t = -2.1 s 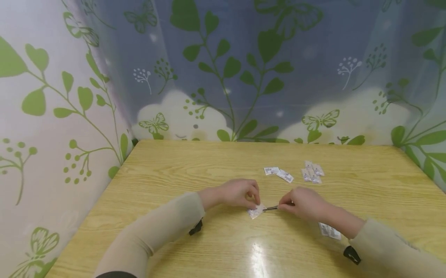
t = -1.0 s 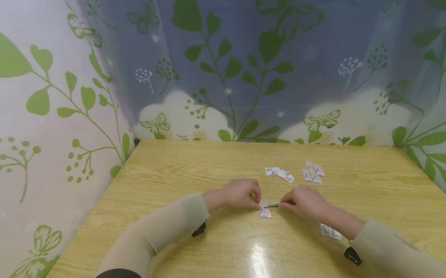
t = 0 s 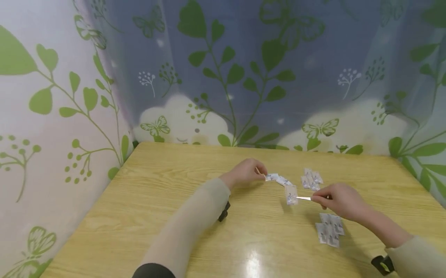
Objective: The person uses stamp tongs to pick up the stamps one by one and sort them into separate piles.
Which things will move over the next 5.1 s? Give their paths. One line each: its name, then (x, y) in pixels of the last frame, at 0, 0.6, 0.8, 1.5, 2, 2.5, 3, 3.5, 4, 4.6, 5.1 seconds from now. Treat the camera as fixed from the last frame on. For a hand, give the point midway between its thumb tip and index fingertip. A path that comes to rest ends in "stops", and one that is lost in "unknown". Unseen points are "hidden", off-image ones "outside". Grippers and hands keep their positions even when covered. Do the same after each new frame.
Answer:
metal stamp tongs: (306, 198) (341, 184) (341, 188) (337, 189) (333, 181) (295, 173) (286, 174) (287, 176) (285, 175) (285, 175) (286, 165)
small pinkish stamp packet: (291, 195) (327, 179) (327, 184) (325, 186) stops
small white stamp packet: (272, 177) (272, 177) (272, 177) (272, 177) (272, 177) (272, 177) (272, 176) (272, 175) (273, 176) (273, 175) (273, 167)
left hand: (263, 176) (265, 176) (265, 176) (265, 177) (265, 176) (265, 177) (265, 176) (265, 176) (265, 176) (265, 176) (250, 165)
right hand: (307, 198) (343, 188) (344, 190) (338, 189) (333, 183) (295, 172) (286, 172) (287, 176) (288, 177) (286, 174) (288, 166)

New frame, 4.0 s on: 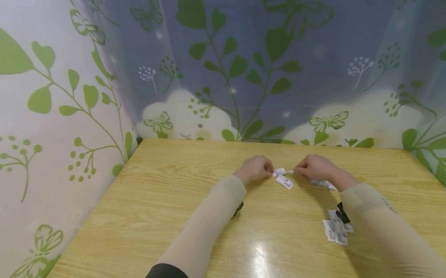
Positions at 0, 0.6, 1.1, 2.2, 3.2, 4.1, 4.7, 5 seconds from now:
metal stamp tongs: (291, 171) (291, 171) (292, 161) (274, 207) (274, 206) (274, 213) (280, 210) (300, 206)
small white stamp packet: (279, 172) (279, 172) (278, 163) (262, 216) (264, 215) (264, 214) (271, 211) (289, 206)
left hand: (270, 172) (270, 172) (255, 161) (258, 209) (260, 210) (259, 211) (264, 205) (274, 189)
right hand: (294, 173) (292, 170) (294, 162) (278, 203) (278, 204) (277, 211) (283, 207) (302, 203)

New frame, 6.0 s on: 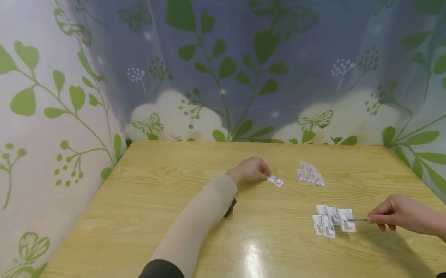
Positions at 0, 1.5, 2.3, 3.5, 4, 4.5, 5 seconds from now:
metal stamp tongs: (360, 220) (330, 196) (290, 177) (287, 180) (281, 200) (276, 208) (272, 211)
small white stamp packet: (346, 220) (343, 234) stops
small white stamp packet: (275, 181) (275, 180) (276, 181) (277, 184) (270, 203) (265, 210) (261, 212)
left hand: (266, 175) (266, 175) (266, 176) (266, 176) (257, 198) (255, 203) (257, 204)
right hand: (366, 218) (331, 195) (292, 177) (290, 180) (282, 199) (276, 204) (274, 209)

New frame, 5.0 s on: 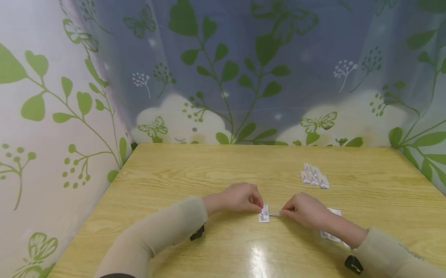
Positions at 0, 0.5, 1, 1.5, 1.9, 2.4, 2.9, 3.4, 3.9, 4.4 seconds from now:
metal stamp tongs: (275, 213) (275, 212) (276, 210) (285, 206) (324, 200) (369, 217) (365, 221) (369, 213) (365, 193) hidden
small white stamp packet: (264, 214) (263, 214) (264, 213) (271, 209) (308, 202) (349, 218) (348, 223) stops
left hand: (260, 206) (260, 208) (260, 208) (258, 205) (241, 196) (220, 195) (195, 190) (190, 185) (230, 177) unknown
right hand: (277, 211) (278, 209) (277, 208) (288, 205) (330, 202) (373, 218) (367, 221) (370, 215) (364, 193) unknown

